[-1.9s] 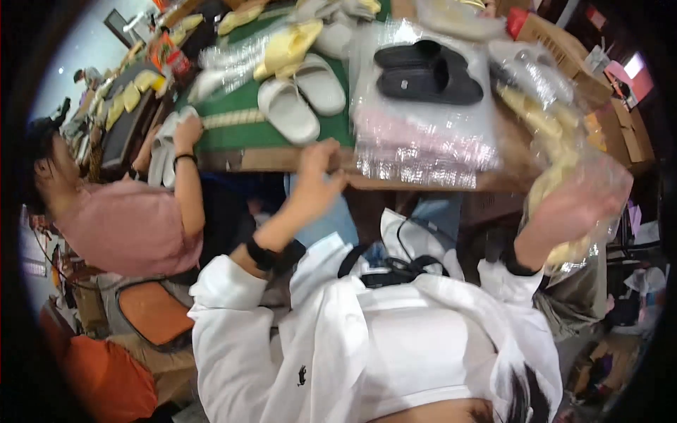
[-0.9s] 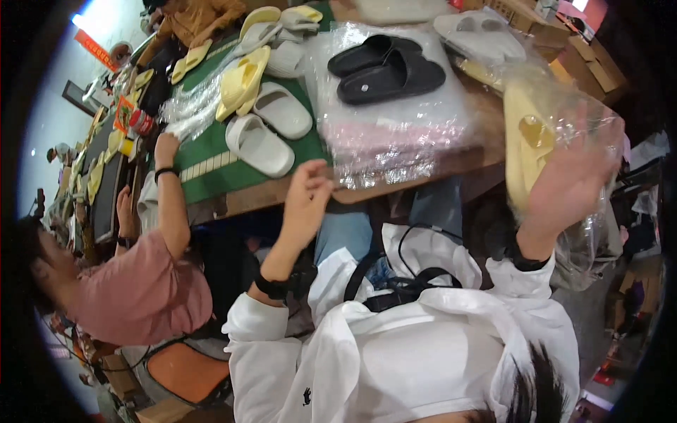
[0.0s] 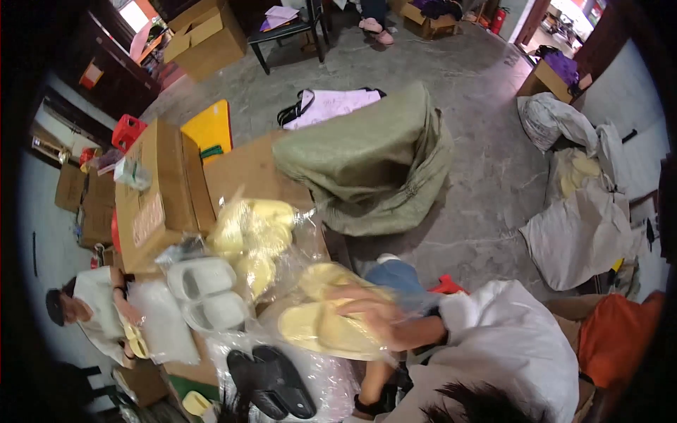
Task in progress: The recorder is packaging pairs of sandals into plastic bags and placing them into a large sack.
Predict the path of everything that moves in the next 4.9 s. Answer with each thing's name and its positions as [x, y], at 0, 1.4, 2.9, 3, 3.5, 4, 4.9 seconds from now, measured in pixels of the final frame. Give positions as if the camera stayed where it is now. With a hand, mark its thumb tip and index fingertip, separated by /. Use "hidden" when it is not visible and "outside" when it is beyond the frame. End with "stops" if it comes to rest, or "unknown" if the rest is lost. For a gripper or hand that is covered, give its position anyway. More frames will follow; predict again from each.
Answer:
bagged pair of yellow sandals: [333, 314] [387, 190] hidden hidden [338, 221] hidden hidden
large green woven sack: [368, 161] [352, 121] [308, 195] [306, 200] [332, 162] [336, 163] [341, 165]
bunch of bagged grey and black sandals: [206, 293] [206, 293] [204, 314] [202, 322] [179, 333] [405, 204] [373, 212]
left hand: [389, 350]/[384, 340] [408, 270]/[404, 254] [348, 306]/[340, 291] [348, 310]/[339, 295] [391, 300]/[391, 282] unknown
right hand: [359, 330]/[325, 326] [460, 200]/[456, 223] [207, 299]/[210, 276] [203, 305]/[205, 283] [246, 308]/[218, 277] [452, 210]/[447, 197] [406, 199]/[399, 188]

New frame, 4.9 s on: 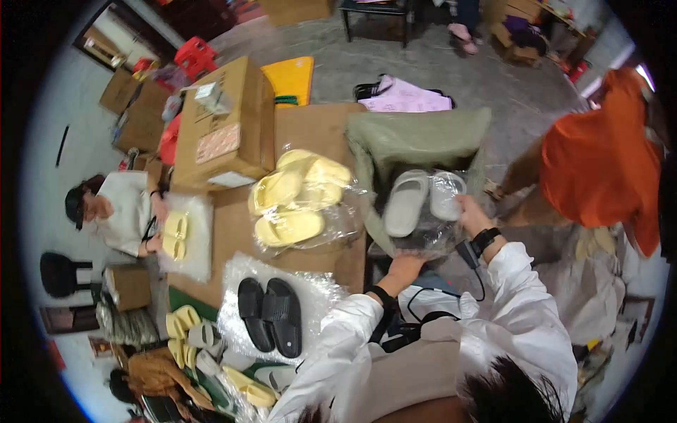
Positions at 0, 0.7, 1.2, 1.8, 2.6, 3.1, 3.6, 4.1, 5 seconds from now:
large green woven sack: [418, 159] [413, 160] [414, 159] [423, 147] [412, 160] [402, 166] [397, 187] stops
bunch of bagged yellow sandals: [298, 198] [284, 204] [289, 218] [312, 194] [427, 220] [398, 188] hidden hidden hidden
pair of black sandals: [270, 315] [270, 315] [270, 315] [270, 315] [270, 315] [270, 315] [270, 315] [268, 322] [281, 299]
left hand: [415, 267]/[429, 255] [415, 268]/[414, 254] [416, 269]/[418, 261] [414, 260]/[411, 248] [422, 257]/[425, 249] [421, 260]/[432, 251] [350, 277]/[345, 260] [320, 348]/[306, 338] [336, 332]/[334, 318]
right hand: [452, 203]/[450, 192] [298, 195]/[314, 166] [315, 208]/[327, 201] [399, 206]/[383, 198] [476, 226]/[462, 211] [417, 179]/[412, 177] [384, 192]/[382, 194] [289, 310]/[274, 298] [299, 306]/[281, 297]

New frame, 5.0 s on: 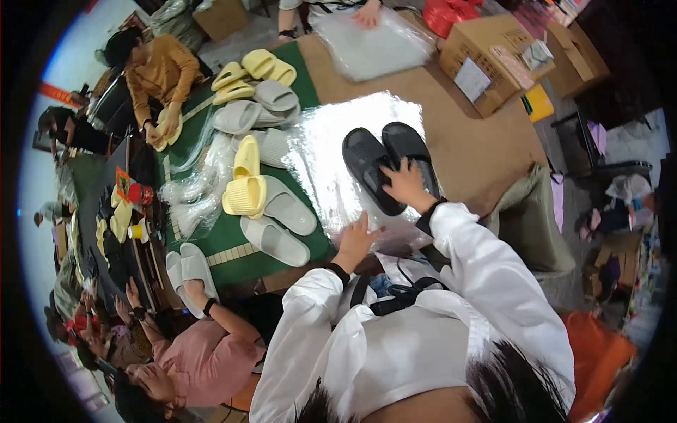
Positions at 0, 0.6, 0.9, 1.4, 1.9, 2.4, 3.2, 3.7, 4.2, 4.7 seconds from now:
pair of black sandals: [389, 167] [446, 191] [443, 228] [413, 246] [430, 225] [427, 204] [423, 179] [413, 180] [438, 181] [479, 178]
clear plastic bag: [360, 169] [360, 169] [370, 169] [380, 169] [375, 165] [384, 166] [418, 151] [409, 183] [435, 186] [478, 182]
left hand: [369, 236]/[384, 226] [368, 220]/[374, 207] [369, 214]/[370, 207] [377, 192]/[371, 192] [375, 206]/[376, 187] [407, 224]/[421, 205] [401, 221]/[400, 193] [396, 243]/[407, 207] [447, 221]/[448, 192] [482, 232]/[494, 202]
right hand: [387, 188]/[386, 166] [462, 207]/[461, 187] [462, 245]/[457, 228] [432, 257]/[422, 243] [433, 238]/[435, 236] [426, 219]/[429, 213] [421, 194]/[426, 187] [411, 188]/[415, 171] [473, 227]/[447, 243] [497, 190]/[490, 191]

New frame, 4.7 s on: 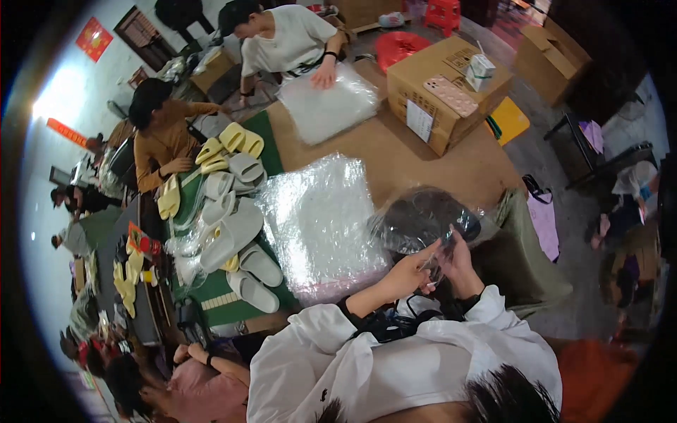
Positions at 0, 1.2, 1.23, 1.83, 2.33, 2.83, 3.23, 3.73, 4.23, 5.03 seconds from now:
pair of black sandals: [425, 220] [427, 191] stops
clear plastic bag: [425, 224] [431, 201] stops
pair of grey sandals: [226, 227] [214, 238] [217, 234] [231, 221] [220, 217] [256, 189] [313, 209] [339, 227] [335, 222] [371, 271]
left hand: [427, 274]/[438, 241] [264, 237]/[245, 231] [257, 234]/[235, 229] [239, 219]/[217, 215] [236, 212]/[231, 208] [271, 204]/[261, 190] [312, 210]/[322, 212] [348, 250]/[343, 242] [346, 289]/[343, 274] [337, 264]/[336, 242]
right hand: [452, 227]/[445, 229] [468, 208]/[467, 205] [462, 209]/[463, 205] [371, 263]/[371, 254] [353, 271]/[352, 259] [331, 259]/[338, 229] [351, 213]/[356, 184] [365, 216]/[368, 204] [334, 237]/[339, 228] [423, 271]/[407, 265]

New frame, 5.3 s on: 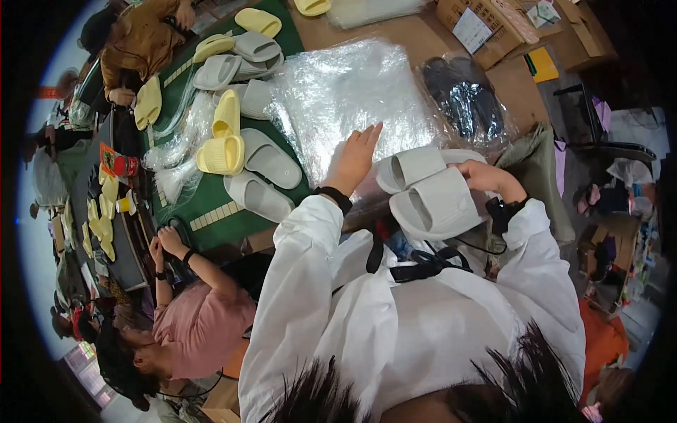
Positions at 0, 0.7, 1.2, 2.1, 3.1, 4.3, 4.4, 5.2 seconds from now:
pair of grey sandals: [434, 190] [440, 160] [426, 104] [379, 101] [378, 105] [419, 114] [417, 115] [463, 64]
clear plastic bag: [354, 116] [373, 118] [421, 107] [381, 115] [387, 113] [422, 120] [420, 121] [467, 74]
left hand: [366, 152]/[377, 129] [393, 153]/[400, 134] [428, 165]/[444, 151] [350, 201]/[354, 185] [368, 146]/[343, 144] [426, 144]/[432, 144] [428, 148]/[433, 148] [599, 354]/[623, 342]
right hand: [455, 190]/[443, 185] [438, 177]/[439, 170] [416, 151]/[414, 133] [435, 133]/[439, 111] [392, 101]/[379, 113] [468, 128]/[447, 125] [463, 128]/[445, 126] [482, 92]/[478, 87]

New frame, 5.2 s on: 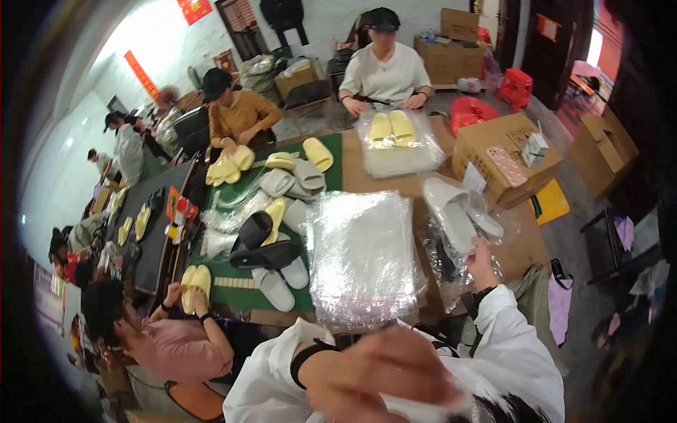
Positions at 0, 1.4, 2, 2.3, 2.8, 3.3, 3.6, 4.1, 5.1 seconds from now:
pair of grey sandals: [461, 214] [455, 227] stops
clear plastic bag: [463, 222] [456, 235] stops
pair of black sandals: [261, 244] [261, 244] [264, 246] [265, 245] [267, 244] [351, 237] [385, 260] [385, 261] [391, 307]
left hand: [409, 416]/[434, 409] [127, 362]/[125, 374] [269, 239]/[238, 238] [261, 241]/[241, 252] [274, 244]/[255, 244] [331, 242]/[342, 239] [366, 267]/[370, 262] [351, 295]/[355, 287] [347, 294]/[355, 281]
right hand: [473, 238]/[473, 233] [369, 276]/[371, 266] [385, 291]/[383, 291] [394, 298]/[391, 297] [384, 299]/[381, 298] [371, 283]/[391, 252] [409, 261]/[418, 240] [409, 259]/[420, 243] [398, 308]/[394, 296]

